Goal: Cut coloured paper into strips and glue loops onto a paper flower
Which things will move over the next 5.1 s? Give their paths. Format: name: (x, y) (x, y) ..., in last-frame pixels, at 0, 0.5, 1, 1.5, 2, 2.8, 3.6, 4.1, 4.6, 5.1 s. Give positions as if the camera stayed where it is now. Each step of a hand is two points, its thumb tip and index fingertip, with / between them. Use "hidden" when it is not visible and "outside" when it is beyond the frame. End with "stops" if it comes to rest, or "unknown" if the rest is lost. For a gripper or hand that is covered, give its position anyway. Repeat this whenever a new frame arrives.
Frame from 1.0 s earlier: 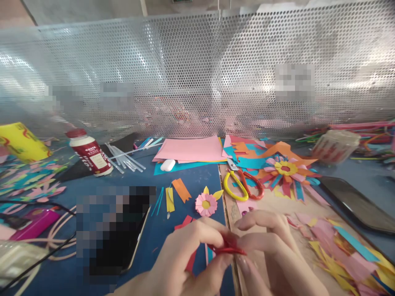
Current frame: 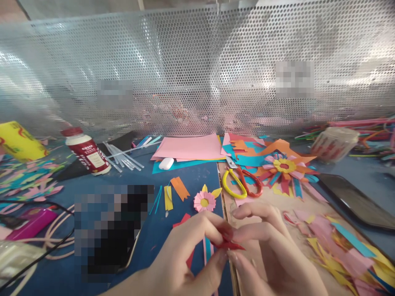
red paper strip loop: (230, 243) (231, 245) (229, 242) (226, 237) (226, 238) (227, 238) (225, 231) (227, 236) (223, 227) (219, 237)
left hand: (225, 253)/(227, 259) (227, 253)/(226, 258) (225, 248)/(224, 254) (224, 244)/(224, 253) (223, 245)/(223, 256) (221, 242)/(221, 252) (220, 236)/(218, 245) (223, 240)/(221, 249) (220, 232)/(217, 242) (215, 240)/(216, 248)
right hand: (236, 247)/(237, 246) (232, 251)/(234, 243) (231, 250)/(232, 241) (233, 248)/(236, 242) (234, 253)/(235, 244) (248, 229)/(245, 232) (241, 226)/(231, 223) (242, 222)/(238, 227) (250, 208)/(243, 218) (260, 261)/(248, 224)

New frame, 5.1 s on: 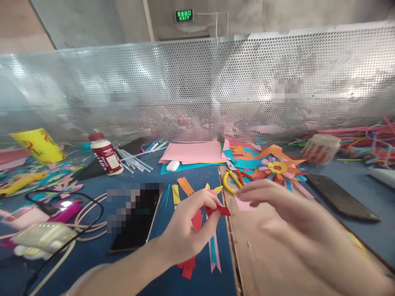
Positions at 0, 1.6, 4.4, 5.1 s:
red paper strip loop: (220, 210) (138, 263) (144, 182) (144, 182)
small pink paper flower: (212, 192) (212, 192) (212, 192) (202, 200)
left hand: (217, 212)/(218, 218) outside (69, 244)/(101, 234) (175, 179)/(175, 179)
right hand: (246, 213)/(240, 197) (131, 258)/(118, 273) (222, 280)/(227, 292) (203, 201)/(205, 206)

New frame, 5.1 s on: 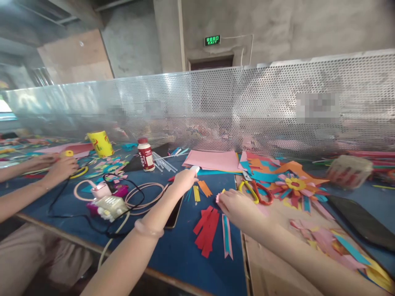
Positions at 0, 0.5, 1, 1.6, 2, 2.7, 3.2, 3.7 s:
left hand: (198, 179)/(197, 179) (196, 182)/(198, 180) (186, 169)/(188, 168) (194, 185)/(190, 184) (191, 186)/(189, 188) (212, 182)/(211, 185) (203, 167)/(205, 167) (197, 168)/(200, 168)
right hand: (222, 199)/(222, 204) (200, 191)/(204, 193) (191, 191)/(194, 195) (204, 187)/(208, 192) (230, 192)/(231, 194) (224, 195)/(229, 195) (224, 185)/(229, 184) (225, 190)/(226, 187)

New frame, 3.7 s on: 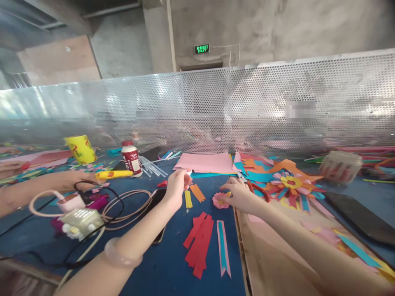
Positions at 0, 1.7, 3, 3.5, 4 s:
yellow hot glue gun: (114, 174) hidden (161, 183) (162, 181) (135, 63)
right hand: (219, 194)/(220, 191) (211, 199)/(204, 192) unknown

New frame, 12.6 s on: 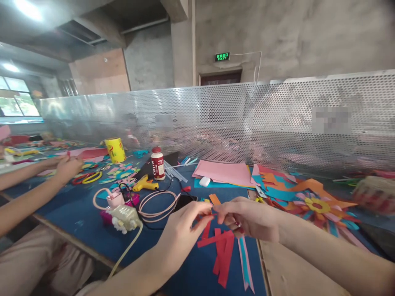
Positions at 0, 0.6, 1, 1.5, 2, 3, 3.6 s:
red paper strip: (212, 214) (229, 217) (234, 216) (240, 215) (242, 215) (244, 217) (245, 216)
left hand: (208, 217)/(213, 210) (224, 217)/(226, 218) (232, 218)/(230, 217) (239, 214)/(235, 212) (243, 212)/(236, 212) (246, 215)/(240, 216) (242, 216)/(240, 214)
right hand: (215, 210)/(221, 223) (233, 213)/(237, 216) (237, 215)/(241, 219) (244, 214)/(242, 218) (246, 217)/(242, 219) (250, 220)/(249, 224) (250, 221)/(251, 224)

